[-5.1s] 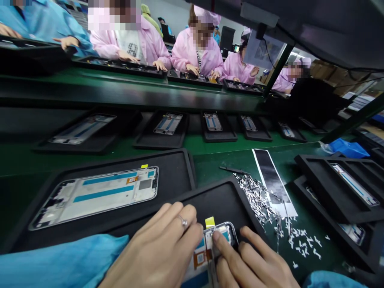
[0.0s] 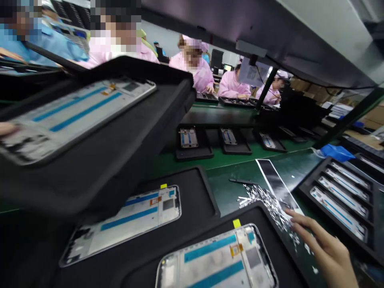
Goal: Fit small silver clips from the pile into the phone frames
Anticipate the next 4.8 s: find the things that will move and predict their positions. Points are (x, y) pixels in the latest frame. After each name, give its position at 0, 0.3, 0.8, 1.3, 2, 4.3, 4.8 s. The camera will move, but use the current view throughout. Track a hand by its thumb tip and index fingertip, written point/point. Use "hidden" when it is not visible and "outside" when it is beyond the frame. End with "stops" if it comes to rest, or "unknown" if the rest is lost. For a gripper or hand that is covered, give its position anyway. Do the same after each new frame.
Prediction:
black tray with yellow-tabbed phone frame: (216, 260) (216, 260) (216, 260) (216, 260) (216, 260) (216, 260) outside
right hand: (298, 229)/(291, 222) (330, 231)/(310, 222) (296, 241)/(296, 243) (275, 233)/(277, 234) (350, 230)/(346, 240) unknown

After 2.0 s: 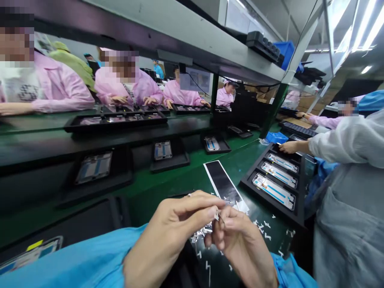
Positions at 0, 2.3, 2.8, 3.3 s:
left hand: (219, 208)/(230, 210) outside outside outside

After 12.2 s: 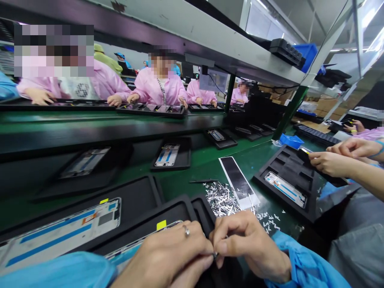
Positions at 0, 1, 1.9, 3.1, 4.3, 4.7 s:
small silver clip: (215, 254) hidden (163, 230) hidden hidden hidden
right hand: (214, 249)/(218, 261) (227, 226)/(211, 227) (180, 248)/(173, 255) (178, 246)/(178, 254) unknown

